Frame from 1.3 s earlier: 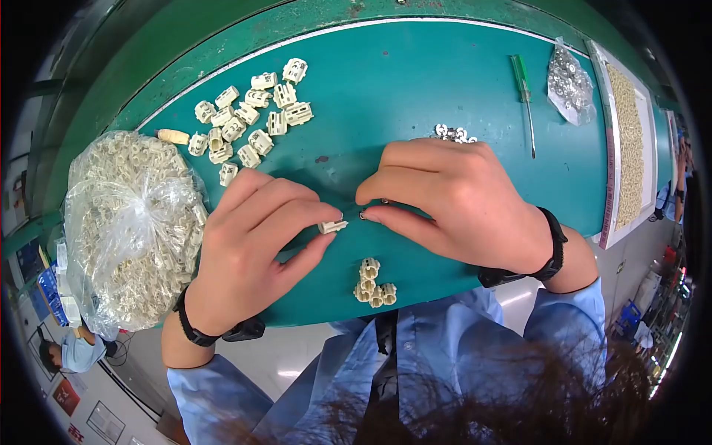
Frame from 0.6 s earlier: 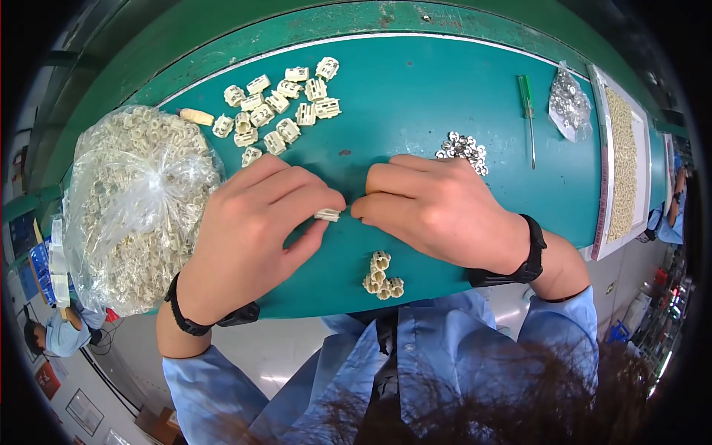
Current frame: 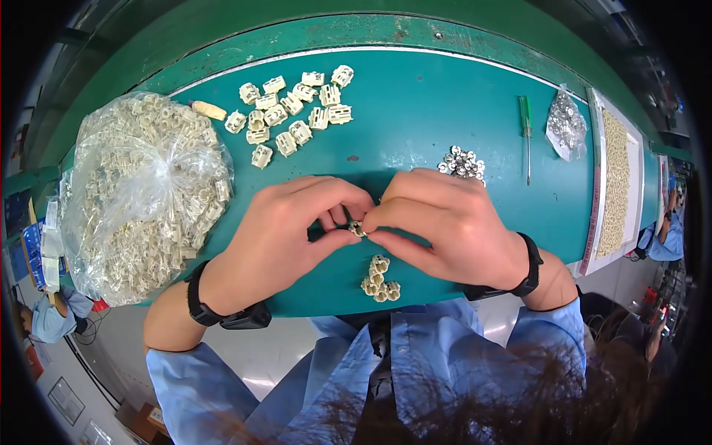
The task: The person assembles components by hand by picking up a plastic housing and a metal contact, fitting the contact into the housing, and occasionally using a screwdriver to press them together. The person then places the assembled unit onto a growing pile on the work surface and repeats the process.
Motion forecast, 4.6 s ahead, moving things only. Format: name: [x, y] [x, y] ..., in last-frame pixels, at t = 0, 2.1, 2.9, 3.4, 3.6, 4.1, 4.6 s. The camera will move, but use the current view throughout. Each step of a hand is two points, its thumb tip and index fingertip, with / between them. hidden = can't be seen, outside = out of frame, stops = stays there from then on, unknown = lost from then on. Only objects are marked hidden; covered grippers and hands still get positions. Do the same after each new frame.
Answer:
cream plastic housing: [356, 228] [355, 231] [366, 262] stops
cream plastic housing: [261, 157] [261, 157] [261, 157] [258, 156] [280, 180] [346, 225] [356, 229]
left hand: [350, 242]/[356, 217] [347, 241]/[356, 217] [342, 269]/[360, 252] [256, 175]/[252, 143] [275, 192]/[286, 164] [341, 241]/[345, 224] [352, 249]/[352, 223]
right hand: [378, 236]/[372, 225] [377, 237]/[374, 228] [391, 227]/[386, 214] [396, 216]/[392, 209] [391, 219]/[384, 215] [391, 222]/[383, 209] [391, 225]/[384, 211]

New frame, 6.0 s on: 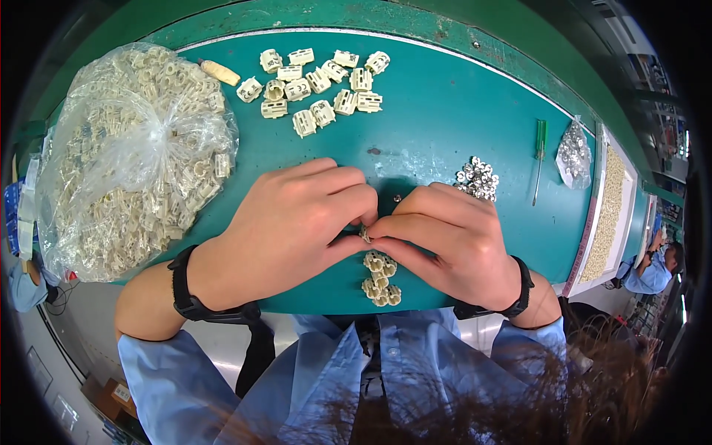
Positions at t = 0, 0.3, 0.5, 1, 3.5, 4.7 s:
cream plastic housing: hidden hidden [367, 234] [367, 265] stops
cream plastic housing: [304, 123] [304, 123] [304, 123] [304, 123] hidden [375, 252]
small metal contact: [397, 198] [397, 198] [397, 198] [393, 199] [374, 230] hidden
right hand: [379, 245]/[379, 231] [380, 246]/[378, 231] [383, 245]/[381, 230] [409, 203]/[404, 192] [381, 246]/[385, 229] [407, 223]/[400, 213]

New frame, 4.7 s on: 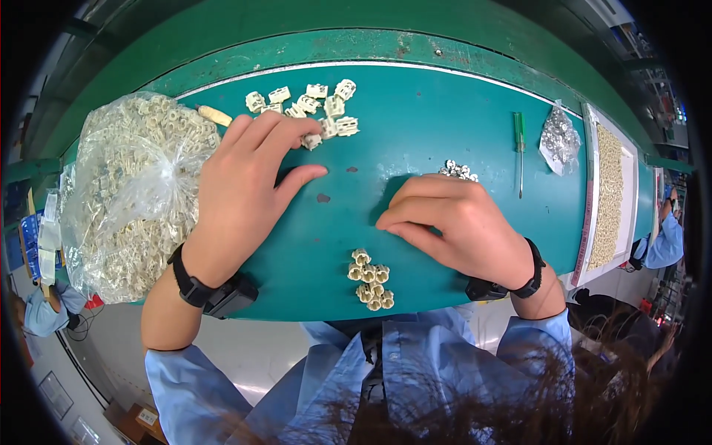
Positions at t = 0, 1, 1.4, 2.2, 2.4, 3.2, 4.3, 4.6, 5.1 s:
cream plastic housing: [311, 139] [359, 228] [357, 231] [361, 236] [362, 241] [366, 261] stops
cream plastic housing: [328, 128] [328, 128] [328, 128] [328, 128] [328, 128] [335, 124] [363, 236] stops
small metal contact: hidden hidden [391, 240] [363, 237] hidden hidden hidden hidden hidden
small metal contact: hidden hidden hidden hidden hidden hidden [389, 229] [390, 227] [365, 242]
left hand: [307, 172]/[309, 137] [353, 244]/[360, 225] [353, 244]/[360, 229] [357, 248]/[352, 233] unknown
right hand: [394, 231]/[385, 222] [390, 236]/[384, 222] [402, 248]/[398, 235] [376, 251]/[371, 235] unknown

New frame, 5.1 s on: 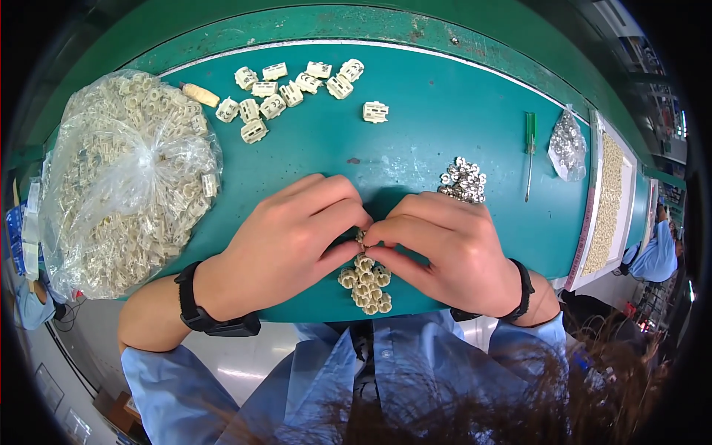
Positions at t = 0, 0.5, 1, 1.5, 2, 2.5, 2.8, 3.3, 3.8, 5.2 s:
cream plastic housing: [363, 238] [362, 236] [362, 234] [356, 218] [347, 232] [357, 235] [361, 238] [360, 238] [360, 242] hidden
cream plastic housing: [375, 111] [375, 111] [375, 111] [375, 111] [375, 111] [375, 111] [375, 111] [375, 111] [375, 111] [388, 156]
small metal contact: hidden hidden hidden hidden [408, 221] [388, 233] [367, 239] [364, 239] hidden hidden

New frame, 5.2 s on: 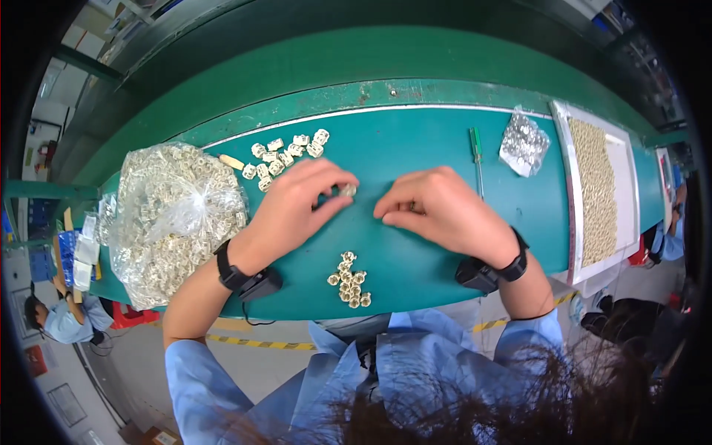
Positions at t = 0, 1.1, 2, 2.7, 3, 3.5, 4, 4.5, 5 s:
cream plastic housing: [347, 190] [345, 222] [346, 230] [349, 236] [351, 237] [353, 237] [354, 248] [348, 249] [348, 249]
cream plastic housing: [266, 184] [266, 184] [266, 184] [266, 184] [266, 184] [266, 184] [266, 184] [266, 184] [278, 204]
small metal contact: hidden [376, 238] [376, 239] [357, 237] [356, 238] hidden hidden hidden hidden
left hand: [339, 201]/[347, 182] [346, 234]/[352, 220] [347, 242]/[352, 230] [351, 247]/[349, 236] [351, 248]/[352, 236] [352, 251]/[355, 237] [346, 260]/[357, 246] [287, 202]/[284, 183] [281, 219]/[277, 198]
right hand: [390, 219]/[385, 214] [398, 239]/[383, 232] [384, 243]/[375, 232] [366, 242]/[357, 229] [365, 245]/[356, 231] [374, 240]/[366, 226] [386, 235]/[378, 221] [378, 238]/[375, 230] [375, 235]/[374, 229]

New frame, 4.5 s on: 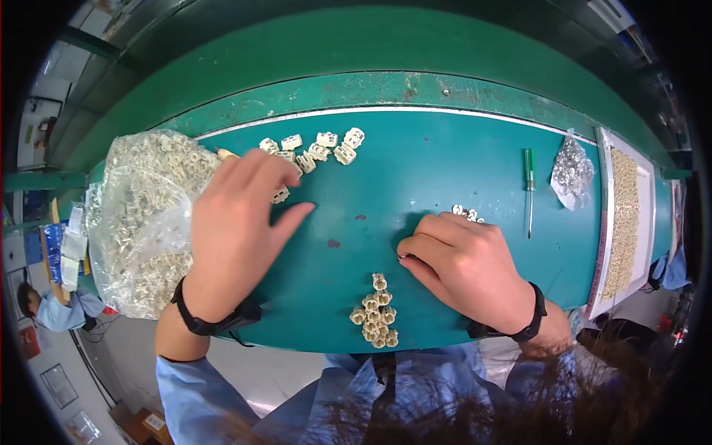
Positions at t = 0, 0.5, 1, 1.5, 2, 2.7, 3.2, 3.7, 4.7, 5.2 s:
cream plastic housing: [279, 195] [292, 217] [371, 256] [373, 264] [372, 264] [375, 264] [355, 278] [334, 245] [348, 242] [301, 263]
small metal contact: [400, 257] [396, 255] [395, 252] [375, 263] [373, 264] hidden hidden hidden hidden hidden
left hand: [303, 214]/[301, 191] [294, 233]/[291, 208] [356, 267]/[366, 248] [362, 273]/[365, 256] [361, 273]/[364, 258] [361, 275]/[364, 259] [348, 279]/[348, 269] [331, 256]/[346, 232] [324, 245]/[353, 224] [301, 245]/[330, 233]
right hand: [409, 264]/[409, 256] [407, 260]/[408, 254] [406, 261]/[406, 252] [385, 272]/[386, 260] [384, 273]/[382, 261] [405, 261]/[402, 249] [416, 244]/[415, 231] [400, 245]/[413, 238] [399, 234]/[411, 230] [403, 230]/[411, 225]

